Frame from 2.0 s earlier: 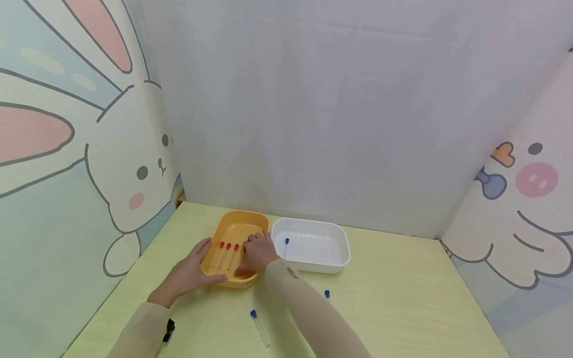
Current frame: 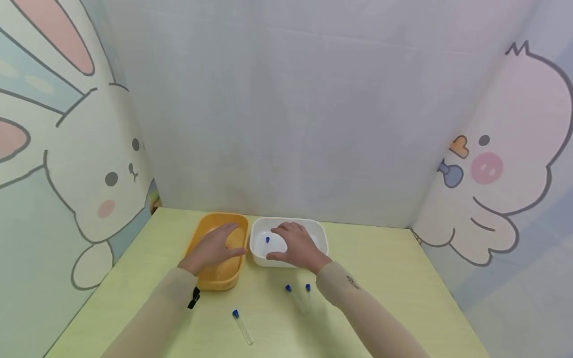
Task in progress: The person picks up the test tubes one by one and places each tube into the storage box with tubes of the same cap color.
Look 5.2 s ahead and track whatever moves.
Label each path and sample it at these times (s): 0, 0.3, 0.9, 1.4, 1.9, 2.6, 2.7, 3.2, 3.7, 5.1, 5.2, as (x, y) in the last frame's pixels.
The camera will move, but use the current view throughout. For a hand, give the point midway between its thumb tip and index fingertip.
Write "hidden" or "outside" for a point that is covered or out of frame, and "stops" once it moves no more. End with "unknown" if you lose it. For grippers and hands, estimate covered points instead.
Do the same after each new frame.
clear test tube with blue cap: (243, 327) (243, 327) (243, 327) (243, 327) (243, 327) (245, 324) (247, 322) (258, 300) (266, 277) (279, 235) (279, 236)
left hand: (240, 240) (245, 241) (252, 244) (256, 244) stops
right hand: (268, 247) (268, 261) (257, 299) (241, 327) (237, 335) (239, 334) (241, 331) (254, 307) (263, 282) (278, 237) (277, 238)

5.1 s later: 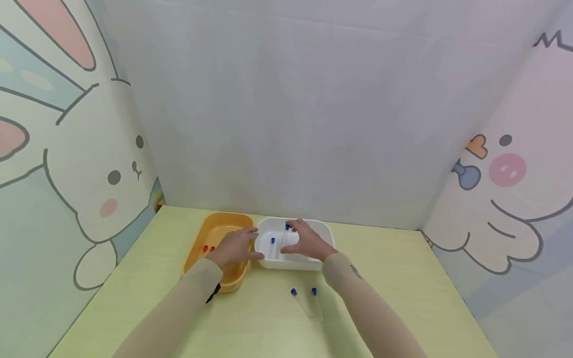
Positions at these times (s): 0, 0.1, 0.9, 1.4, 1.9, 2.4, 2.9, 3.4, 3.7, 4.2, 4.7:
clear test tube with blue cap: (285, 237) (284, 239) (280, 247) stops
right hand: (283, 239) (283, 240) (278, 249) (275, 252) (276, 252) (283, 246) (292, 244) (298, 259) (300, 272) (303, 291) (303, 304)

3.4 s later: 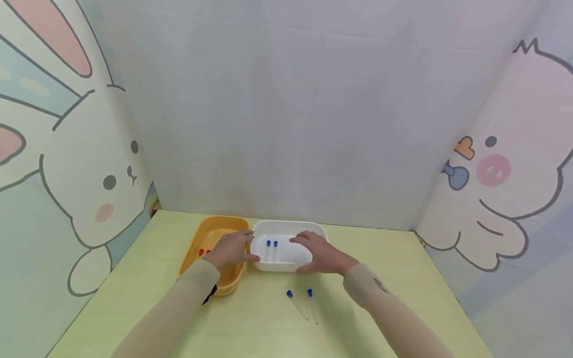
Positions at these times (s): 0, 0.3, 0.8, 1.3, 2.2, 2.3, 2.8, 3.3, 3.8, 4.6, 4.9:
clear test tube with blue cap: (298, 305) (298, 305) (298, 305) (298, 305) (299, 306) (299, 306) (298, 306) (295, 304) (289, 290) (292, 260) (292, 249)
right hand: (293, 260) (296, 273) (298, 292) (298, 304) (297, 311) (297, 312) (297, 312) (294, 309) (288, 294) (291, 263) (292, 253)

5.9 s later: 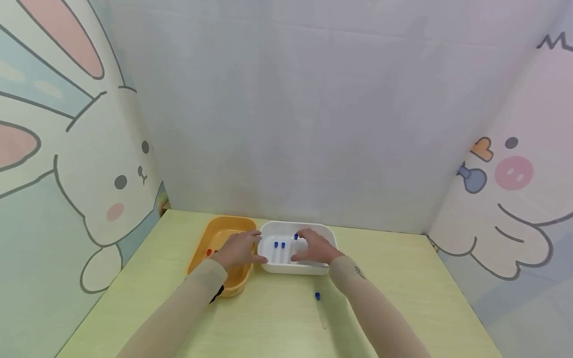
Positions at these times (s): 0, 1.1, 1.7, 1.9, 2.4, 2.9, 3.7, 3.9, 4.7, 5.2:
right hand: (293, 250) (289, 256) (290, 255) (293, 253) (305, 253) (313, 273) (321, 307) (321, 311) (320, 317) (317, 310)

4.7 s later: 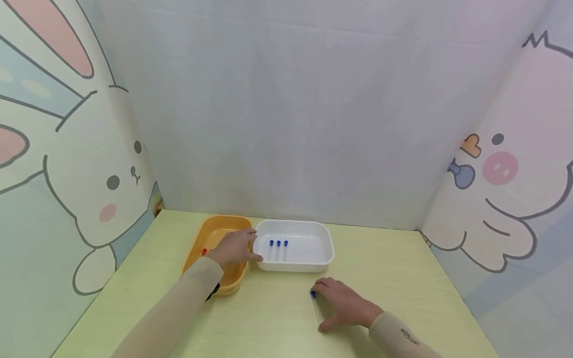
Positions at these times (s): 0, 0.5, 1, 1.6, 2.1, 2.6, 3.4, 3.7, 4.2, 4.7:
clear test tube with blue cap: (317, 309) (313, 302) (309, 283) (306, 259) (301, 243) (298, 241) (294, 247) stops
right hand: (316, 313) (313, 306) (309, 287) (306, 263) (301, 246) (297, 243) (294, 250) (293, 252) stops

